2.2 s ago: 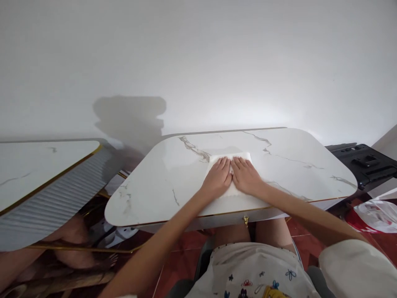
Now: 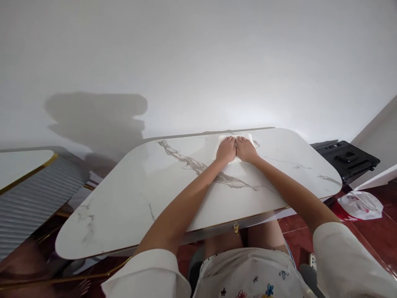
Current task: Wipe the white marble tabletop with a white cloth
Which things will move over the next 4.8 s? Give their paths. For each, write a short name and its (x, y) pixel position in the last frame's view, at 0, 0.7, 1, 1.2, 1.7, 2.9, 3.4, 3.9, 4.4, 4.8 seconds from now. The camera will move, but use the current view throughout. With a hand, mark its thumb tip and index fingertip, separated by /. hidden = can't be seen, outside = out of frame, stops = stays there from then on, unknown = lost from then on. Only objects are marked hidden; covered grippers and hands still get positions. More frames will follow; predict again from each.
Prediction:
white cloth: (236, 147) (249, 195) (254, 171) (246, 154) (236, 140) (260, 174) (281, 169) (260, 141) (262, 134) (275, 144)
left hand: (234, 143)/(237, 140) (249, 193)/(248, 176) (254, 170)/(254, 157) (245, 152)/(247, 145) (236, 137)/(236, 132) (261, 172)/(260, 160) (284, 167)/(282, 155) (262, 140)/(261, 133) (266, 132)/(263, 126) (278, 143)/(276, 135)
right hand: (237, 145)/(235, 139) (254, 195)/(246, 178) (258, 170)/(252, 158) (247, 152)/(243, 146) (239, 137)/(233, 134) (264, 173)/(258, 161) (285, 166)/(278, 156) (264, 139)/(259, 134) (267, 132)/(261, 127) (280, 143)/(274, 136)

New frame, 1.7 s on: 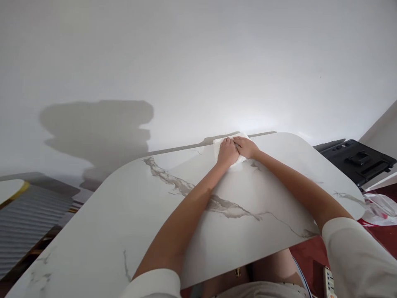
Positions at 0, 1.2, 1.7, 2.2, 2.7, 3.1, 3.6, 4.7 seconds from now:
white cloth: (233, 150) (264, 194) (288, 185) (261, 150) (263, 140) (279, 152) (299, 194) (290, 143)
left hand: (234, 146)/(233, 140) (265, 193)/(263, 175) (292, 184)/(288, 167) (263, 148)/(261, 140) (267, 138)/(264, 131) (282, 151)/(279, 142) (307, 193)/(299, 173) (295, 142)/(289, 133)
right hand: (237, 146)/(230, 143) (269, 194)/(261, 177) (294, 182)/(283, 169) (266, 148)/(259, 141) (268, 138)/(261, 132) (284, 151)/(277, 143) (309, 192)/(297, 175) (296, 142)/(287, 134)

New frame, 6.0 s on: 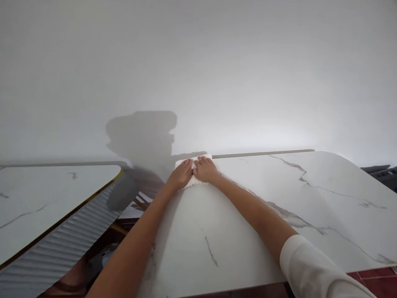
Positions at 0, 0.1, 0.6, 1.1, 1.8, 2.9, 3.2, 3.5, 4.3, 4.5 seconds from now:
white cloth: (193, 171) (188, 176) (149, 244) (199, 231) (206, 166) (205, 220) (224, 244) (240, 203) (242, 159) (250, 162)
left hand: (190, 169)/(195, 161) (185, 176)/(190, 166) (144, 249)/(149, 220) (197, 226)/(196, 208) (202, 164)/(205, 159) (203, 219)/(206, 201) (220, 240)/(220, 215) (238, 201)/(238, 186) (241, 156)/(242, 153) (249, 160)/(250, 154)
right hand: (192, 169)/(195, 161) (186, 175)/(189, 166) (148, 248)/(154, 221) (199, 227)/(197, 208) (207, 163)/(203, 159) (206, 219)/(206, 199) (226, 242)/(221, 218) (243, 201)/(237, 187) (244, 157)/(241, 151) (252, 161)/(250, 153)

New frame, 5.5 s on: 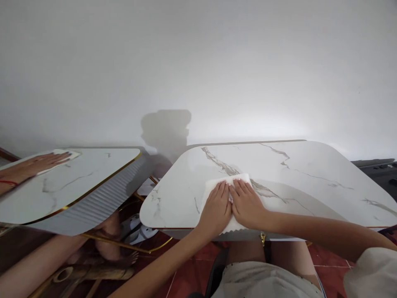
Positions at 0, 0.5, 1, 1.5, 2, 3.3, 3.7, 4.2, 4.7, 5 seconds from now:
white cloth: (230, 202) (250, 164) (245, 146) (255, 150) (247, 188) (260, 148) (276, 152) (277, 176) (298, 210) (306, 189)
left hand: (226, 200)/(229, 185) (249, 162)/(251, 155) (243, 143)/(245, 142) (254, 148)/(256, 143) (245, 188)/(247, 175) (261, 146)/(260, 141) (278, 149)/(276, 142) (279, 172)/(279, 161) (301, 210)/(295, 187) (311, 183)/(306, 172)
right hand: (232, 201)/(229, 186) (252, 163)/(251, 155) (246, 144)/(244, 140) (257, 149)/(256, 143) (250, 189)/(248, 176) (263, 147)/(259, 141) (281, 150)/(277, 144) (282, 172)/(279, 162) (306, 208)/(295, 188) (314, 187)/(304, 172)

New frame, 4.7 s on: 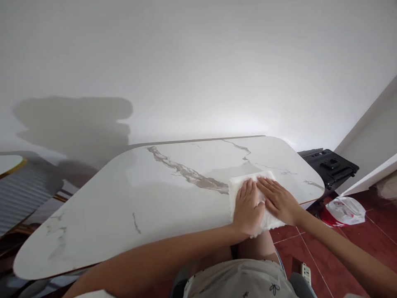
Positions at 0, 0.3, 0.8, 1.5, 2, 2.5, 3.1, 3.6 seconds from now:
white cloth: (257, 203) (264, 181) (243, 151) (255, 146) (267, 175) (288, 182) (262, 151) (261, 140)
left hand: (259, 202)/(255, 181) (268, 176)/(264, 166) (245, 148)/(244, 143) (257, 144)/(255, 139) (270, 172)/(267, 161) (294, 178)/(288, 166) (265, 148)/(263, 142) (266, 138)/(264, 134)
right hand: (263, 199)/(254, 183) (271, 178)/(262, 166) (247, 150)/(243, 144) (259, 146)/(256, 140) (272, 173)/(267, 162) (295, 179)/(287, 167) (266, 149)/(263, 143) (266, 139)/(263, 134)

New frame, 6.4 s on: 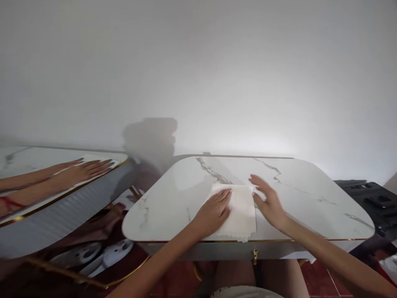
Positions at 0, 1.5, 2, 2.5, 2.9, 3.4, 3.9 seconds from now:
white cloth: (233, 212) (195, 162) (174, 184) (154, 217) (183, 188) (199, 164) (210, 168)
left hand: (229, 208)/(232, 193) (192, 157)/(195, 152) unknown
right hand: (242, 203)/(233, 190) (199, 158)/(202, 153) (177, 179)/(178, 178) (156, 214)/(159, 199) (186, 183)/(185, 174) (200, 160)/(200, 156) (209, 164)/(213, 159)

